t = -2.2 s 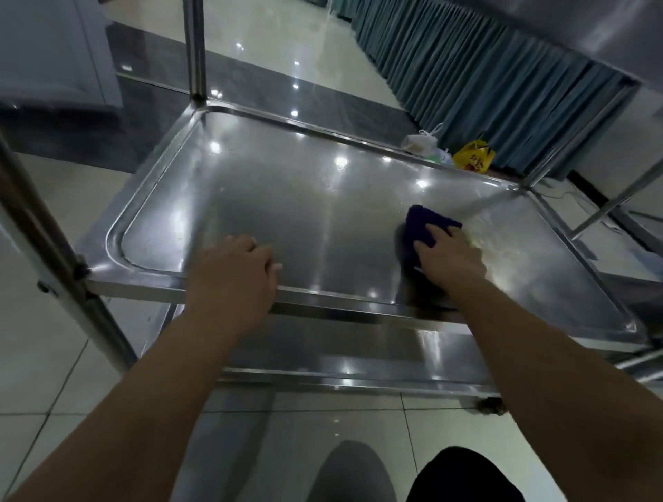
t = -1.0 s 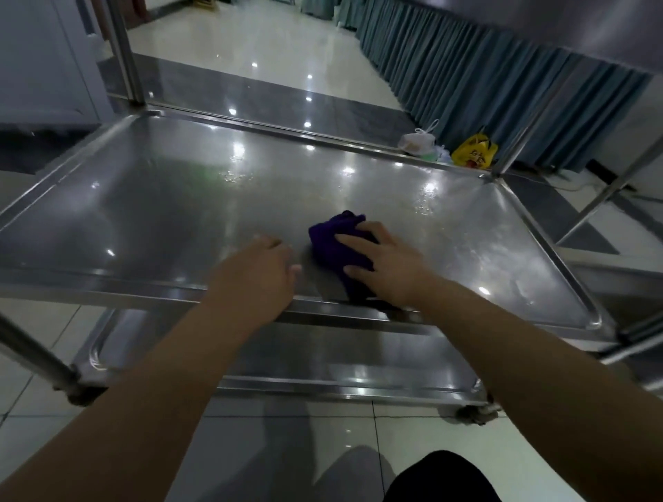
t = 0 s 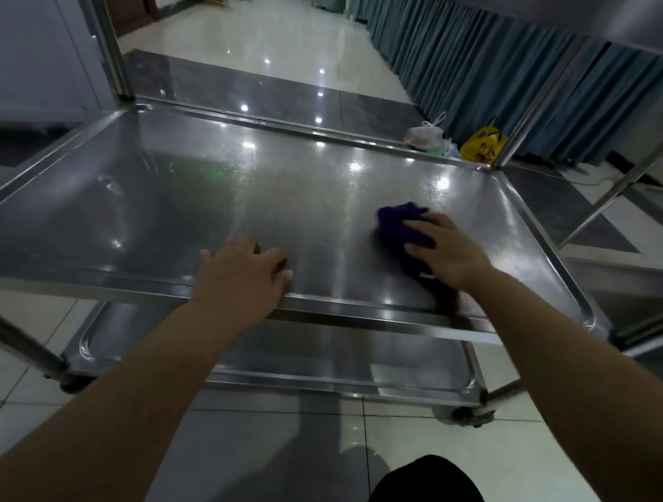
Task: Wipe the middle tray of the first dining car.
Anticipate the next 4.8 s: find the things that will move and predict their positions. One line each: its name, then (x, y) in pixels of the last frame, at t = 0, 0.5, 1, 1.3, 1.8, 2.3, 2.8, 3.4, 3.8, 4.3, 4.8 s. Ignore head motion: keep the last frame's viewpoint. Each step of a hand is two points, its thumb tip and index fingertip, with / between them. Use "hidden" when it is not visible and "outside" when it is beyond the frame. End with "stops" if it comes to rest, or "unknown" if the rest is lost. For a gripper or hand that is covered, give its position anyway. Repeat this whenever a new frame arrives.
purple cleaning cloth: (405, 233) (408, 259) (486, 260) (416, 247) (433, 226) (499, 233) (544, 258) (502, 293) (463, 287) (481, 300) (325, 352)
left hand: (288, 268)/(281, 258) (285, 268)/(281, 259) (358, 265)/(358, 259) (368, 260)/(358, 258) (371, 259)/(357, 260) (421, 280)/(413, 261) (419, 279)/(408, 264) (420, 281)/(409, 266) (365, 324)/(361, 281) (316, 316)/(311, 288) (225, 316)/(235, 325)
right hand: (407, 244)/(406, 220) (412, 275)/(409, 249) (491, 271)/(489, 249) (425, 260)/(415, 236) (443, 237)/(435, 219) (507, 245)/(502, 225) (539, 271)/(545, 255) (510, 310)/(509, 282) (458, 305)/(463, 284) (479, 308)/(487, 299) (330, 353)/(331, 335)

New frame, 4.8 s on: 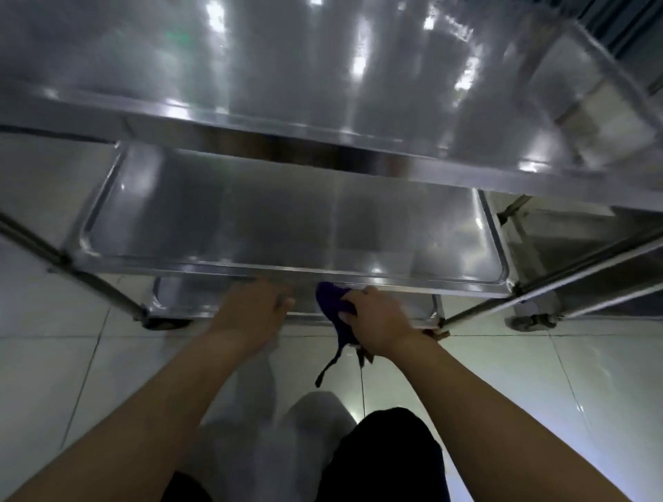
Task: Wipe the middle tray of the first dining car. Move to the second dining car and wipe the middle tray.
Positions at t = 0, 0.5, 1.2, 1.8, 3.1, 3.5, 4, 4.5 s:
purple cleaning cloth: (338, 308) (57, 392) hidden hidden outside outside outside outside
left hand: (287, 295)/(289, 297) outside/(15, 311) unknown
right hand: (341, 310)/(340, 298) (100, 464)/(78, 374) unknown

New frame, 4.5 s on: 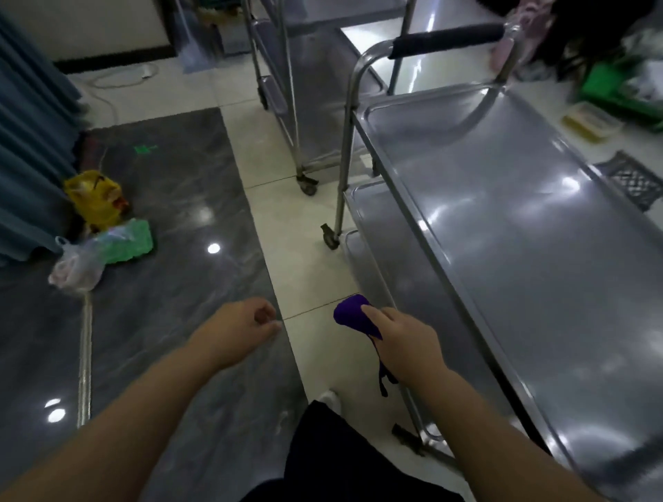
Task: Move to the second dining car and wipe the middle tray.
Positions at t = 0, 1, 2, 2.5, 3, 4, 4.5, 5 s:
purple cleaning cloth: (358, 319) (339, 225) (355, 195) (395, 185) (395, 188) (426, 233) (426, 245) (420, 256)
left hand: (281, 321)/(277, 318) (320, 181)/(326, 175) (347, 171)/(348, 145) (346, 171)/(343, 144) (343, 171)/(341, 145) (362, 207)/(359, 210) (362, 210)/(364, 212) (375, 228)/(380, 227)
right hand: (380, 346)/(368, 319) (336, 248)/(343, 227) (347, 199)/(361, 191) (389, 185)/(403, 182) (386, 191)/(400, 186) (419, 229)/(437, 230) (419, 243)/(435, 243) (411, 253)/(429, 255)

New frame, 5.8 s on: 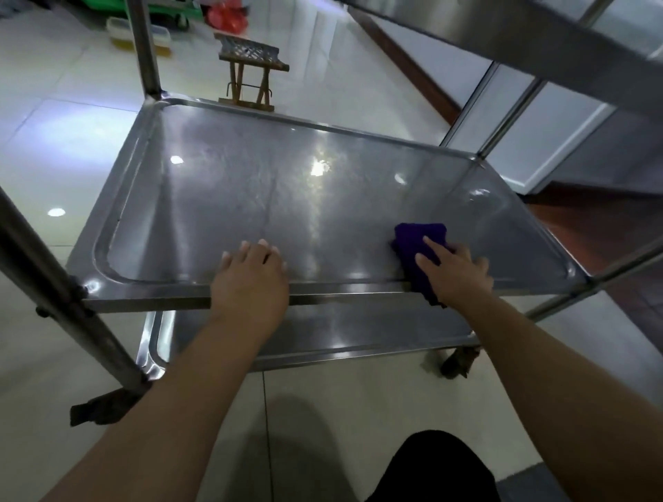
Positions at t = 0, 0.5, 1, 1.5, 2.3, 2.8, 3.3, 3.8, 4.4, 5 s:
purple cleaning cloth: (420, 250) (423, 231) (435, 205) (403, 182) (428, 249) (463, 249) (448, 235) (494, 248) (537, 246) (516, 228)
left hand: (278, 261)/(273, 247) (288, 268)/(268, 269) (366, 249)/(348, 251) (366, 250)/(351, 259) (364, 257)/(347, 251) (425, 258)/(412, 258) (435, 254)/(419, 253) (431, 254)/(411, 252) (472, 249)/(459, 249) (477, 249)/(463, 245)
right hand: (421, 256)/(426, 235) (421, 232)/(427, 216) (440, 211)/(436, 195) (407, 183)/(403, 171) (443, 258)/(417, 239) (473, 259)/(453, 238) (460, 241)/(444, 222) (507, 257)/(493, 237) (538, 257)/(539, 239) (521, 240)/(518, 220)

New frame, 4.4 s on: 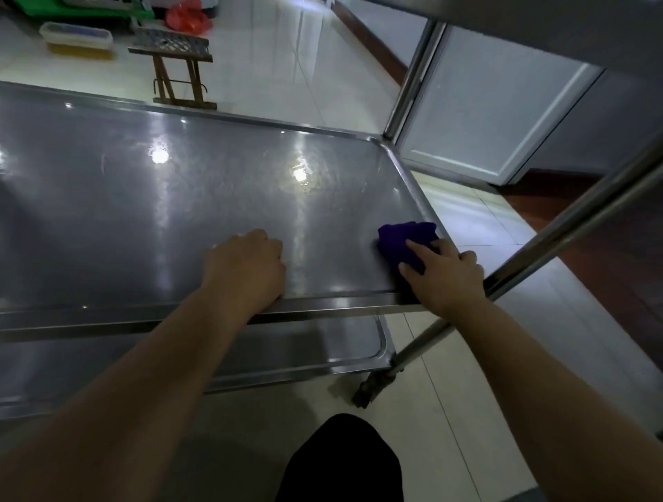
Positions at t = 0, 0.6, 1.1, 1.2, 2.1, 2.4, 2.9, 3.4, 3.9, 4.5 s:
purple cleaning cloth: (406, 245) (383, 222) (401, 189) (394, 190) (366, 258) (265, 279) (253, 283) (237, 371) (194, 374) (95, 382)
left hand: (281, 253)/(276, 254) (288, 254)/(284, 249) (289, 258)/(286, 247) (288, 255)/(285, 246) (226, 317)/(202, 290) (189, 324)/(167, 305) (171, 326)/(156, 291) (156, 393)/(153, 372) (100, 421)/(105, 402) outside
right hand: (402, 261)/(413, 236) (387, 238)/(388, 212) (400, 198)/(409, 180) (382, 200)/(392, 181) (360, 269)/(371, 247) (271, 296)/(272, 270) (253, 308)/(261, 280) (250, 402)/(246, 365) (196, 377)/(192, 357) (95, 388)/(101, 366)

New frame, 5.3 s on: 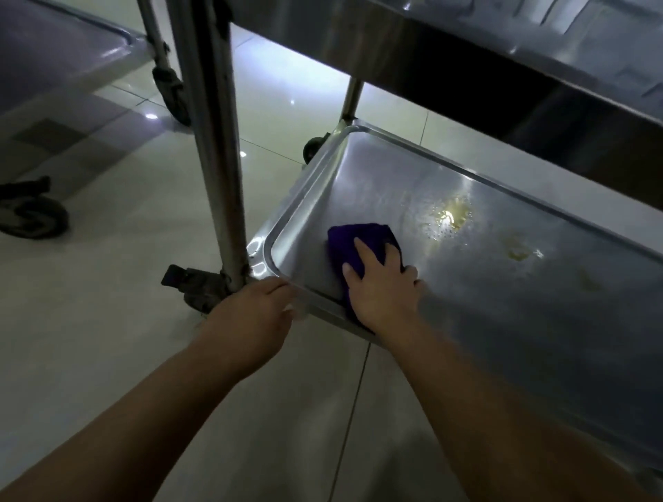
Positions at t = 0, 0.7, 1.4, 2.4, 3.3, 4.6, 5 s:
purple cleaning cloth: (362, 255) (293, 211) (367, 211) (458, 236) (521, 281) (549, 312) (518, 292)
left hand: (292, 307)/(302, 289) (255, 228)/(230, 203) (260, 232)/(231, 204) (351, 287)/(350, 278) (403, 306)/(396, 302) (457, 333)/(452, 320) (458, 334)/(447, 323)
right hand: (347, 262)/(359, 236) (280, 228)/(285, 197) (362, 227)/(368, 200) (439, 244)/(451, 223) (505, 296)/(513, 272) (544, 342)/(538, 316) (524, 308)/(524, 280)

